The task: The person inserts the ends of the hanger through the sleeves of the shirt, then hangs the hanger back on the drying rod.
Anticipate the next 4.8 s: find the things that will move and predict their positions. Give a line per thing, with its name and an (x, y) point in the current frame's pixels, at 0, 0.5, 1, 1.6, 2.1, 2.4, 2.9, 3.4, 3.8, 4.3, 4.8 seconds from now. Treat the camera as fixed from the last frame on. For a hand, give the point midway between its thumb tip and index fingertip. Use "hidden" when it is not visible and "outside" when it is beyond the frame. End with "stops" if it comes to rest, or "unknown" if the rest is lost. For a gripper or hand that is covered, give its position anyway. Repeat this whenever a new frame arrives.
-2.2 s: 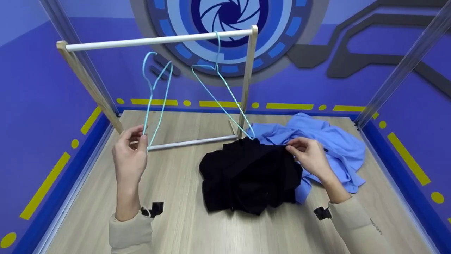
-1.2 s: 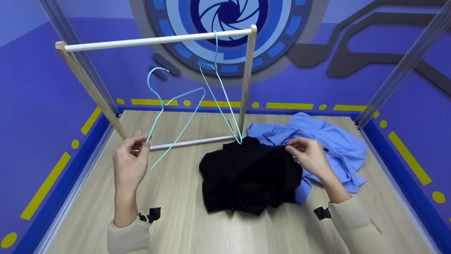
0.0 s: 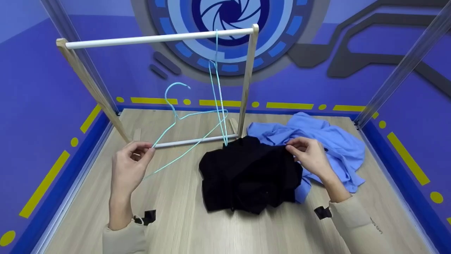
light blue wire hanger: (177, 122) (184, 129) (190, 134) (193, 140) (193, 141) (190, 142) (189, 142) (194, 143) (200, 143) (212, 148) (223, 150)
left hand: (157, 151) (159, 156) (162, 159) (165, 162) (165, 165) (163, 165) (160, 166) (164, 166) (172, 166) (184, 168) (195, 169)

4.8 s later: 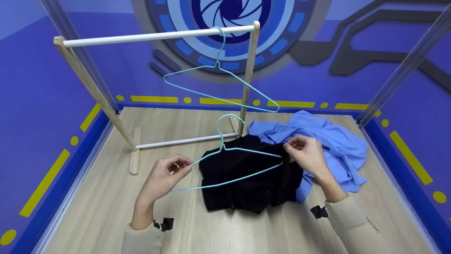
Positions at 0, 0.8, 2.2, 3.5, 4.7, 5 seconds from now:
light blue wire hanger: (223, 149) (241, 150) (264, 152) (268, 154) (276, 147) (278, 146)
left hand: (195, 169) (213, 170) (237, 170) (241, 170) (220, 173) (226, 185)
right hand: (287, 148) (283, 149) (276, 153) (271, 152) (280, 145) (282, 144)

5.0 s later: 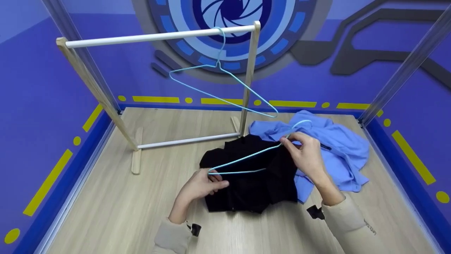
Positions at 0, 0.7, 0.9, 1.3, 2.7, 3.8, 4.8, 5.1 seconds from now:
left hand: (227, 185) (227, 182) (224, 176) (222, 172) (211, 156) (223, 159) (224, 162) (224, 166)

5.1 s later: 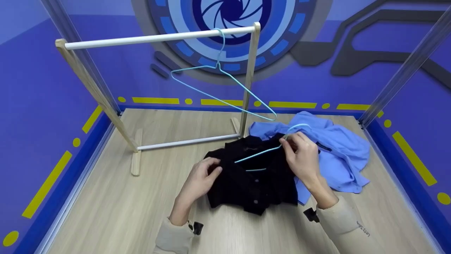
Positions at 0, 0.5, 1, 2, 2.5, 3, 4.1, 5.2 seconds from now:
light blue wire hanger: (279, 147) (278, 147) (275, 148) (271, 150) (268, 150) (265, 149) (264, 148) (261, 141)
left hand: (224, 167) (230, 167) (235, 167) (241, 165) (238, 165) (234, 165) (232, 166) (224, 166)
right hand: (283, 143) (282, 144) (279, 145) (273, 146) (274, 148) (282, 149) (287, 149) (287, 143)

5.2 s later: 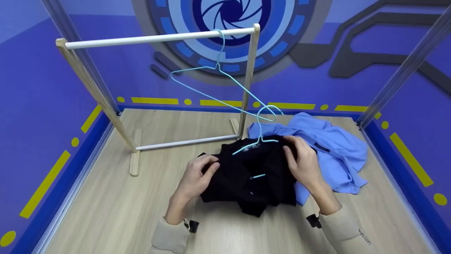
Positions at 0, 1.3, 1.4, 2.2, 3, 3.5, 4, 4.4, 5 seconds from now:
light blue wire hanger: (260, 141) (233, 129) (231, 129) (221, 130) (206, 130) (195, 130) (190, 129) (183, 129) (176, 123)
black shirt: (252, 174) (246, 169) (244, 168) (237, 169) (231, 171) (226, 170) (223, 170) (219, 169) (212, 165)
left hand: (223, 166) (202, 165) (200, 166) (193, 167) (186, 169) (179, 171) (174, 171) (169, 172) (166, 168)
right hand: (286, 144) (291, 144) (290, 145) (278, 153) (270, 158) (268, 162) (270, 168) (269, 172) (263, 181)

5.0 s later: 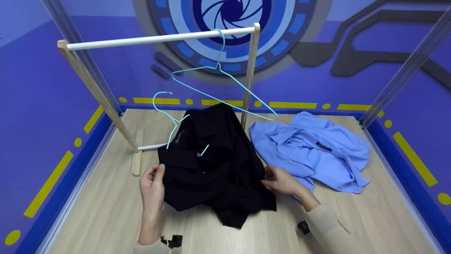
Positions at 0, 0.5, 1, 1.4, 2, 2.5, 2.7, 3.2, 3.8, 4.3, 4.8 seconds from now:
light blue wire hanger: (177, 123) (171, 121) (163, 117) (159, 114) (159, 113) (154, 110) (152, 109) (149, 107) (145, 101) (144, 95) (149, 89)
black shirt: (214, 164) (211, 161) (208, 153) (202, 152) (201, 151) (196, 149) (195, 149) (191, 147) (188, 144) (187, 139) (188, 135)
left hand: (168, 168) (164, 166) (158, 165) (156, 164) (158, 164) (157, 162) (155, 161) (153, 158) (150, 155) (149, 152) (152, 147)
right hand: (264, 180) (269, 172) (282, 151) (277, 153) (258, 180) (250, 183) (248, 184) (245, 185) stops

